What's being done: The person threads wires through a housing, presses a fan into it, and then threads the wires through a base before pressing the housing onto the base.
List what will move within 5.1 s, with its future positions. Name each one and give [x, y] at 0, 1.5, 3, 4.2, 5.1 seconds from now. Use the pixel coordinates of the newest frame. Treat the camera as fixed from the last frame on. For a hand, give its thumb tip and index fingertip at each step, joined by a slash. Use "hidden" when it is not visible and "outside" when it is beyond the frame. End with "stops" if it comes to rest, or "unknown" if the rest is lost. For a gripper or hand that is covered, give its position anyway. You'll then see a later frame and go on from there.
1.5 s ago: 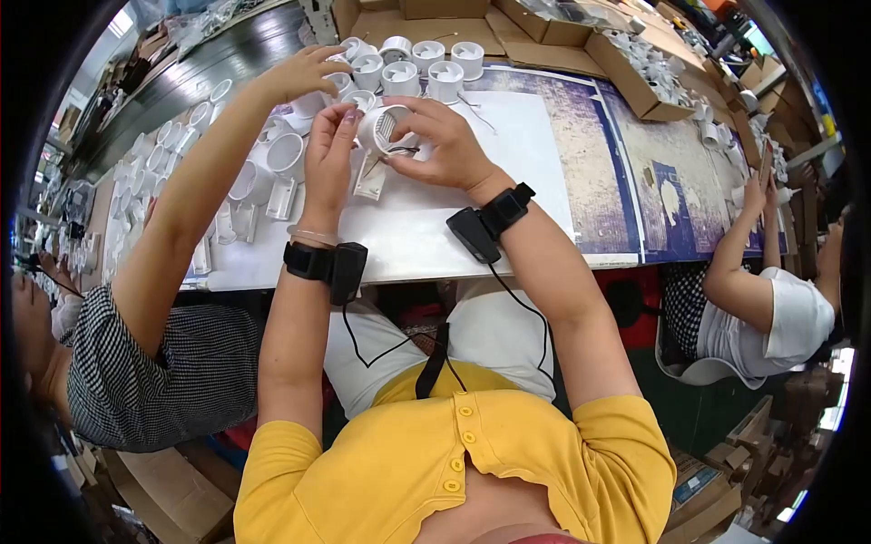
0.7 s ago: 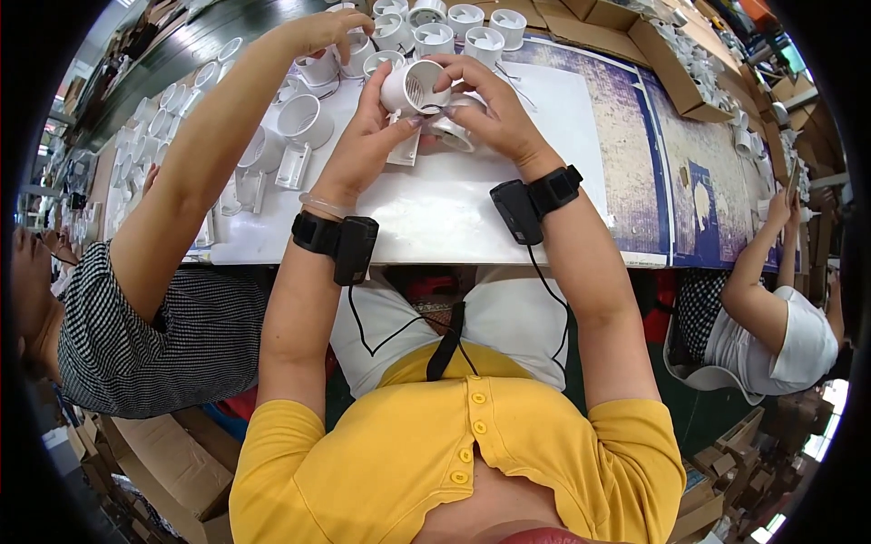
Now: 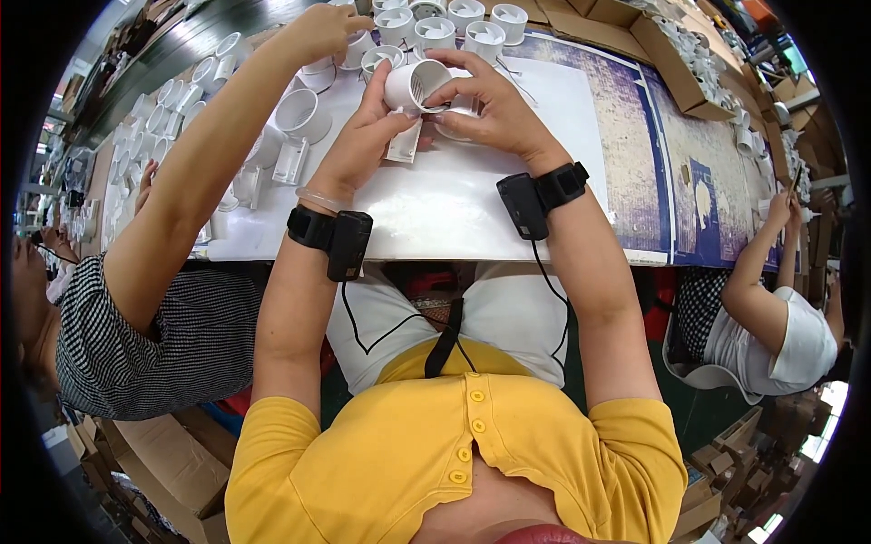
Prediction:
white cylindrical fan housing with handle: [415, 88] [455, 119] [448, 107] stops
white round fan module with wires: [457, 112] [483, 101] [458, 68] [450, 76] [452, 74]
left hand: [412, 114]/[393, 67] [435, 134]/[444, 103] [429, 118]/[425, 107] [426, 120]/[421, 117] [417, 98]/[411, 87]
right hand: [440, 122]/[431, 101] [469, 70]/[450, 72] [445, 86]/[447, 50] [444, 92]/[434, 52] [452, 85]/[437, 59]

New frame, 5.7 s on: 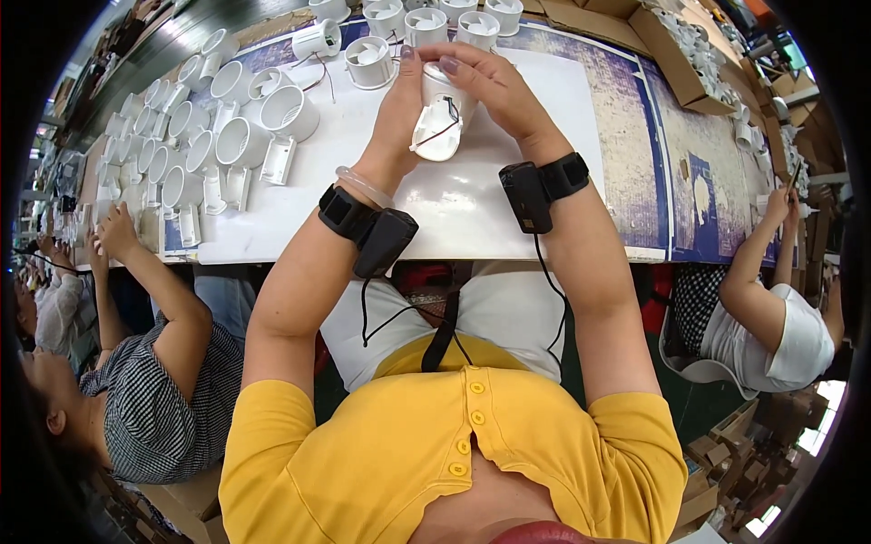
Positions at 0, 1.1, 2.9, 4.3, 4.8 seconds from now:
white cylindrical fan housing with handle: [445, 95] [420, 86] [437, 94] [435, 90] [441, 97]
left hand: [403, 49]/[454, 60] [387, 44]/[413, 41] [470, 129]/[452, 58] [471, 110]/[447, 50] [470, 118]/[454, 64]
right hand: [445, 67]/[419, 55] [454, 110]/[425, 76] [456, 69]/[458, 67] [459, 68]/[443, 53] [483, 53]/[453, 49]

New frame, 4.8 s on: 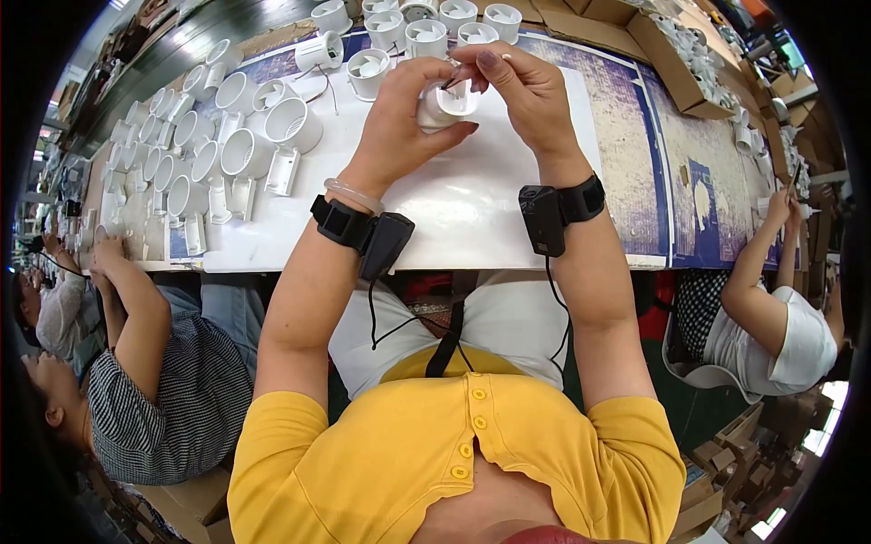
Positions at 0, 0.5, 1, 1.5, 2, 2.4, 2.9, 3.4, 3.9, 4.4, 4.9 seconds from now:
white cylindrical fan housing with handle: [441, 107] [446, 108] [453, 114] [445, 109] [443, 104] [452, 117] [451, 120] [433, 90] [449, 93] [477, 96] [453, 94]
left hand: [470, 128]/[454, 74] [476, 137]/[443, 65] [487, 144]/[455, 74] [477, 137]/[441, 71] [478, 138]/[440, 69] [482, 146]/[452, 78] [479, 146]/[449, 81] [467, 119]/[417, 55] [479, 121]/[436, 52] [473, 115]/[471, 60] [417, 74]/[440, 45]
right hand: [481, 63]/[452, 60] [525, 42]/[492, 19] [454, 80]/[434, 71] [456, 60]/[425, 61] [464, 79]/[442, 72] [461, 72]/[450, 67] [458, 77]/[442, 71] [461, 64]/[434, 57] [481, 53]/[453, 50] [521, 52]/[495, 59] [513, 47]/[466, 55]

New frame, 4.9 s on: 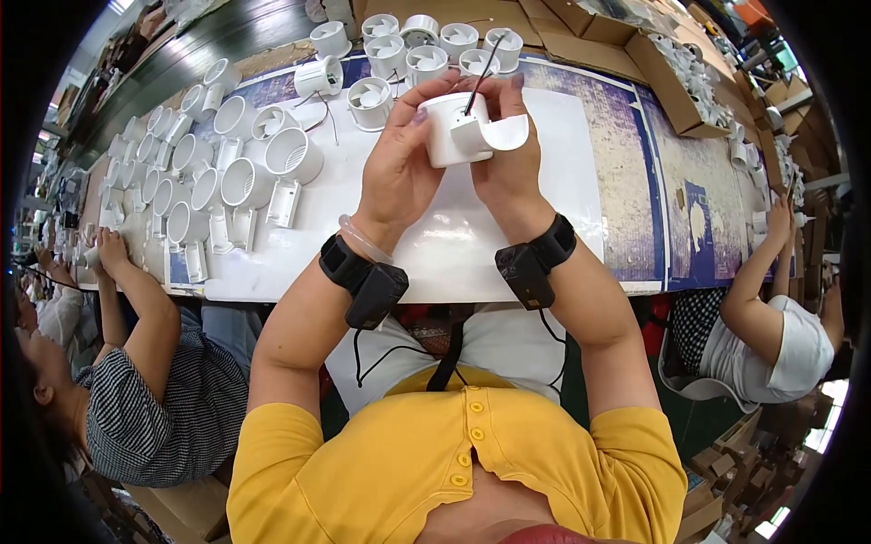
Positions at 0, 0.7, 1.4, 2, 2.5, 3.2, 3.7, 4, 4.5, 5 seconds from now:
white cylindrical fan housing with handle: [456, 129] [467, 130] [463, 122] [480, 126] [465, 123] [472, 102] [453, 109] [460, 115] [450, 116] [479, 108]
left hand: [421, 110]/[443, 78] [464, 133]/[459, 94] [472, 149]/[446, 87] [450, 103]/[466, 93] [428, 91]/[450, 87] [480, 134]/[454, 69] [441, 97]/[431, 58] [463, 107]/[443, 70] [469, 111]/[431, 74] [473, 118]/[441, 58]
right hand: [517, 81]/[469, 89] [541, 86]/[488, 93] [503, 90]/[470, 81] [535, 83]/[484, 79] [517, 88]/[467, 87] [495, 76]/[477, 65] [498, 79]/[469, 62] [512, 91]/[483, 82] [497, 86]/[462, 84] [525, 74]/[492, 65]

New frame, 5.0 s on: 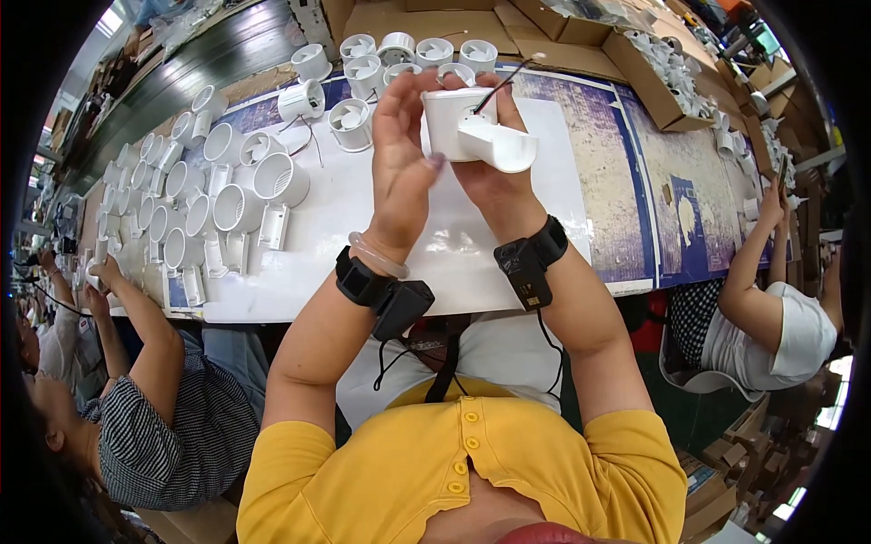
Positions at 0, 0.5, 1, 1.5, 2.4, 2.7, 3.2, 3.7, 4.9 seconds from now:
white cylindrical fan housing with handle: [457, 124] [454, 141] [465, 135] [465, 135] [445, 138] [442, 143] [482, 121] [450, 121] [423, 133]
left hand: [449, 135]/[415, 77] [436, 132]/[435, 101] [429, 117]/[444, 97] [429, 118]/[441, 108] [411, 109]/[432, 105] [400, 115]/[421, 116] [486, 162]/[449, 91] [465, 148]/[428, 77] [425, 121]/[414, 99]
right hand: [500, 86]/[468, 80] [506, 96]/[464, 100] [508, 88]/[483, 93] [508, 89]/[475, 93] [492, 95]/[450, 103] [483, 104]/[443, 111] [525, 92]/[487, 81] [486, 89]/[472, 78] [458, 116]/[442, 95]

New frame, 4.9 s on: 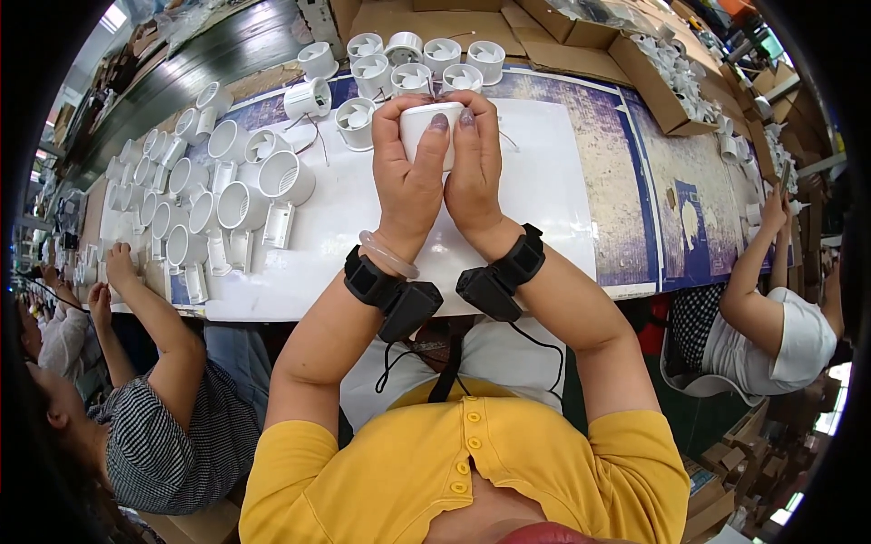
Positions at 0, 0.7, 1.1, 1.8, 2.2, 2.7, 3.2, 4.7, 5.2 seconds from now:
white cylindrical fan housing with handle: [430, 133] [483, 112] [471, 126] [490, 112] [499, 116] [466, 134] [137, 202] [134, 288] [134, 288]
white round fan module with wires: hidden hidden hidden hidden [501, 90] [463, 116] [119, 218] hidden hidden
left hand: [433, 121]/[421, 100] [482, 145]/[449, 89] [477, 157]/[456, 93] [475, 138]/[457, 119] [480, 152]/[462, 119] [433, 173]/[412, 139] [148, 242]/[140, 241] [293, 355]/[303, 345] [555, 504]/[582, 507]
right hand: [466, 117]/[449, 96] [531, 84]/[489, 73] [522, 78]/[469, 91] [529, 70]/[494, 68] [509, 96]/[477, 72] [477, 121]/[454, 93] [489, 88]/[448, 84] [472, 95]/[435, 96] [465, 95]/[425, 95]

